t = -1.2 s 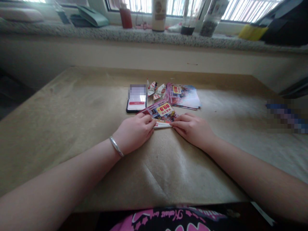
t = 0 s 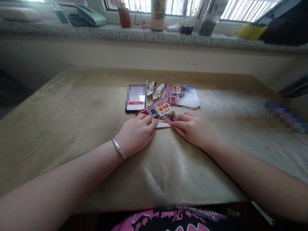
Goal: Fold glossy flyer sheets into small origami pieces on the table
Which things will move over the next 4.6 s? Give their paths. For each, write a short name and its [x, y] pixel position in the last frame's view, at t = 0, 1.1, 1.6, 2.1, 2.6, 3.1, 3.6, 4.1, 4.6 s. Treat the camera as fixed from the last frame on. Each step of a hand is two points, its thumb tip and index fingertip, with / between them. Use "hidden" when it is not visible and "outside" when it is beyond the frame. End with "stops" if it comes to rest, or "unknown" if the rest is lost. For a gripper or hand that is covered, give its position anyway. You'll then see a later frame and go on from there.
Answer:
left hand: [156, 129]/[157, 123] [162, 138]/[164, 123] stops
right hand: [174, 127]/[170, 126] [177, 126]/[172, 127] [178, 127]/[173, 127] [183, 127]/[178, 129] [191, 126]/[187, 129] [193, 126]/[189, 129] [187, 126]/[181, 127] [182, 128]/[173, 128] [178, 129]/[168, 129]

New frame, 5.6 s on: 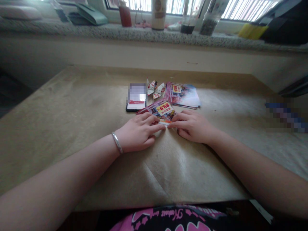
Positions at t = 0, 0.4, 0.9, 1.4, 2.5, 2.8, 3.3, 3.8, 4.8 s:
partly folded glossy flyer sheet: [162, 114] [163, 114] [163, 115] [163, 116] [164, 116] [164, 116] [163, 115] [164, 115] [168, 117]
left hand: [155, 136]/[165, 128] [150, 134]/[162, 129] [146, 131]/[157, 133] [147, 131]/[152, 135] [145, 130]/[147, 136] [146, 129]/[149, 133] [153, 133]/[160, 131] [150, 131]/[152, 134] [159, 135]/[166, 137]
right hand: [179, 129]/[168, 128] [180, 128]/[169, 128] [181, 129]/[170, 129] [181, 129]/[170, 129] [191, 126]/[186, 130] [194, 125]/[189, 130] [179, 130]/[169, 129] [187, 127]/[180, 129] [181, 120]/[175, 105]

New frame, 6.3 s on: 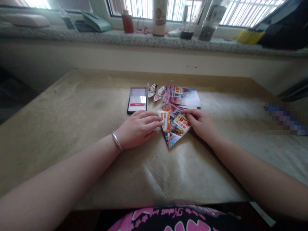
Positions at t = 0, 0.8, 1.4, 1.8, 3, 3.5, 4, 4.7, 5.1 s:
partly folded glossy flyer sheet: [173, 125] [170, 120] [170, 119] [171, 120] [177, 119] [179, 120] [179, 120] [177, 119] [177, 119]
left hand: [158, 132]/[163, 125] [158, 135]/[164, 129] [153, 126]/[160, 123] [154, 126]/[161, 124] [158, 130]/[165, 124] [159, 134]/[168, 126] [155, 132]/[167, 126] [160, 136]/[170, 129] [158, 134]/[166, 129]
right hand: [187, 116]/[181, 114] [181, 126]/[177, 117] [180, 135]/[170, 125] [179, 138]/[168, 126] [184, 123]/[185, 126] [183, 120]/[186, 124] [184, 119]/[186, 122] [174, 124]/[176, 125] [174, 124]/[175, 127]

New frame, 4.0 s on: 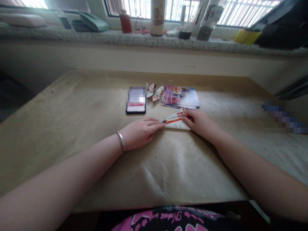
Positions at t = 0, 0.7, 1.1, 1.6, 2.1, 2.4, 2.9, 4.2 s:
partly folded glossy flyer sheet: [178, 120] [176, 118] [175, 119] [173, 118] [172, 120] stops
left hand: [154, 132]/[166, 126] [159, 136]/[169, 129] [157, 134]/[165, 129] [156, 133]/[164, 129] [157, 132]/[162, 130] [157, 132]/[162, 130] [157, 133]/[160, 130] [154, 132]/[159, 130]
right hand: [183, 119]/[184, 122] [173, 124]/[174, 125] [173, 123]/[174, 127] [170, 122]/[175, 125] [168, 125]/[171, 126] [168, 124]/[171, 125] [166, 124]/[170, 124] [162, 125]/[167, 126]

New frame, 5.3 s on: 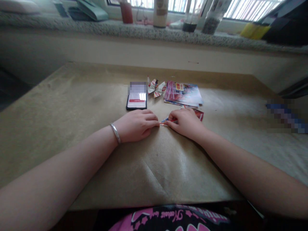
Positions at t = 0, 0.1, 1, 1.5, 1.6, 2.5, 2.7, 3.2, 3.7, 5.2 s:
right hand: [165, 122]/[170, 124] [165, 123]/[171, 124] [166, 120]/[168, 123] [173, 121]/[173, 122] [171, 121]/[172, 122] [169, 127]/[169, 124] [168, 129]/[164, 127] [167, 130]/[160, 126] [168, 130]/[161, 127] [178, 126]/[168, 126]

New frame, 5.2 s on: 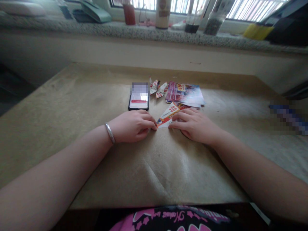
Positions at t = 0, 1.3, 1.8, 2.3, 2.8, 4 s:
left hand: [148, 130]/[157, 132] [145, 130]/[154, 133] [145, 129]/[153, 133] [145, 129]/[151, 134] [145, 130]/[148, 135] [156, 135]/[164, 127]
right hand: [178, 126]/[169, 127] [195, 125]/[183, 127] [199, 124]/[188, 127] [201, 123]/[191, 126] [199, 119]/[193, 121] [187, 117]/[182, 117]

